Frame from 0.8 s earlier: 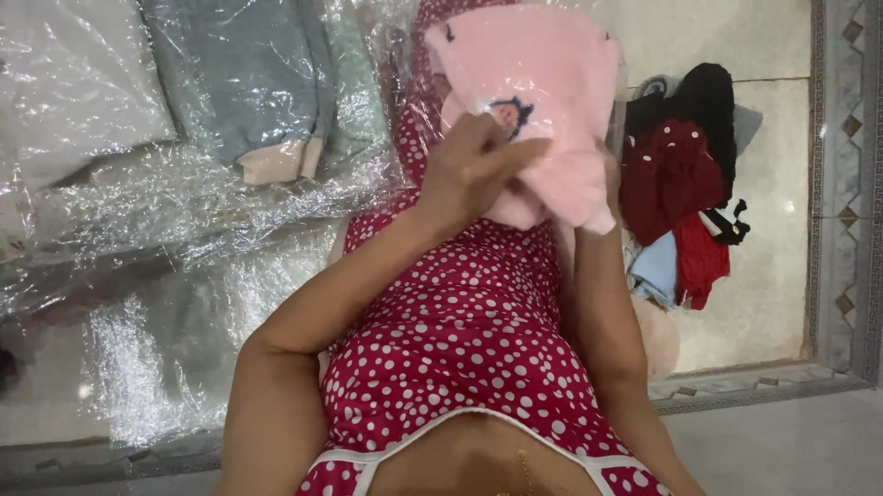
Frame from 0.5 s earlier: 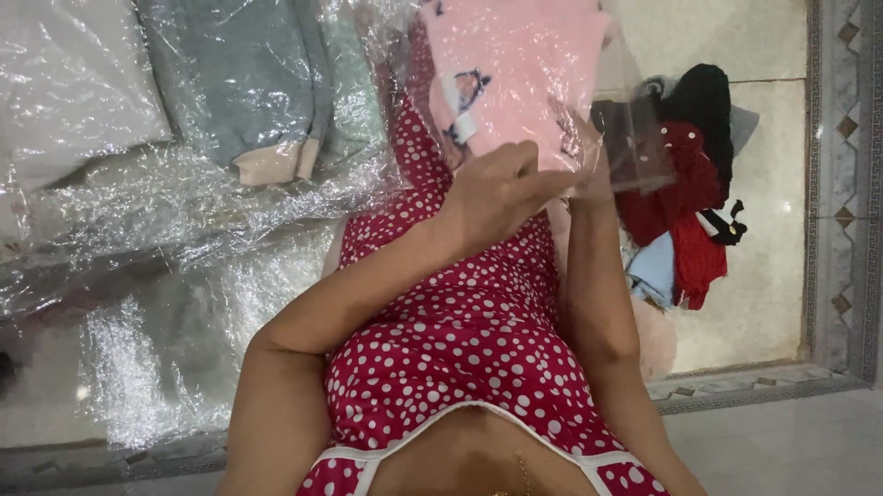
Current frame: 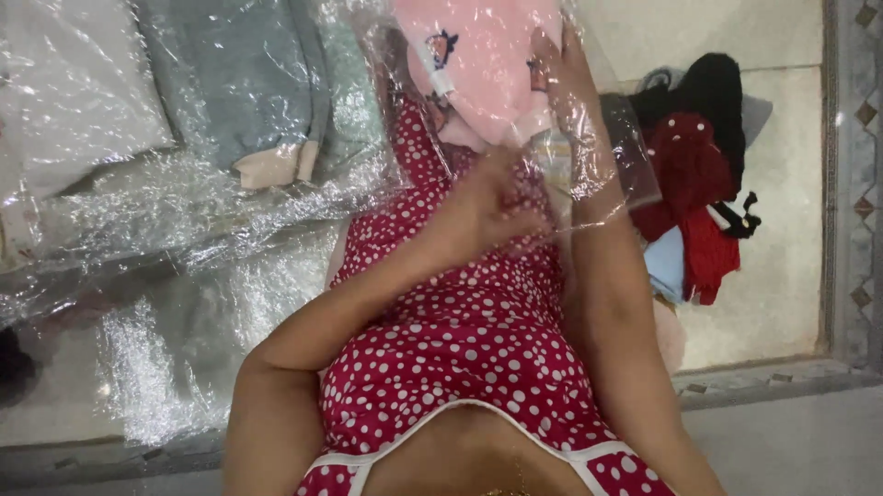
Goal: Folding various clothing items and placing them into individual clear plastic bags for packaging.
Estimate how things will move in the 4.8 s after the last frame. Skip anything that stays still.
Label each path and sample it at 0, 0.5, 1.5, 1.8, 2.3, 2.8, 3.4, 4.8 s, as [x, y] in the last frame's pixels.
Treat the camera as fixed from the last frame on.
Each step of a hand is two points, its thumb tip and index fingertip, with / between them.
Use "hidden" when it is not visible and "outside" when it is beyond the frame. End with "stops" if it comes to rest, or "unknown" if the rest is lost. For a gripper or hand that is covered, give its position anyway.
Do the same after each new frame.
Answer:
pink folded garment: [480, 62] [485, 81] [503, 66] [502, 83] [500, 108] [506, 127] [483, 133] [494, 113]
clear plastic bag: [508, 117] [534, 128] [496, 90] [496, 61] [495, 117] [502, 129] [479, 135] [480, 116]
left hand: [537, 214]/[520, 195] [460, 146]/[447, 178] [423, 89]/[429, 89] [404, 5]/outside [416, 165]/[411, 176] [547, 170]/[556, 82] [540, 162]/[494, 73] [528, 167]/[479, 82]
right hand: [533, 42]/[547, 11] [762, 150]/[734, 125] [628, 52]/[618, 46] unknown

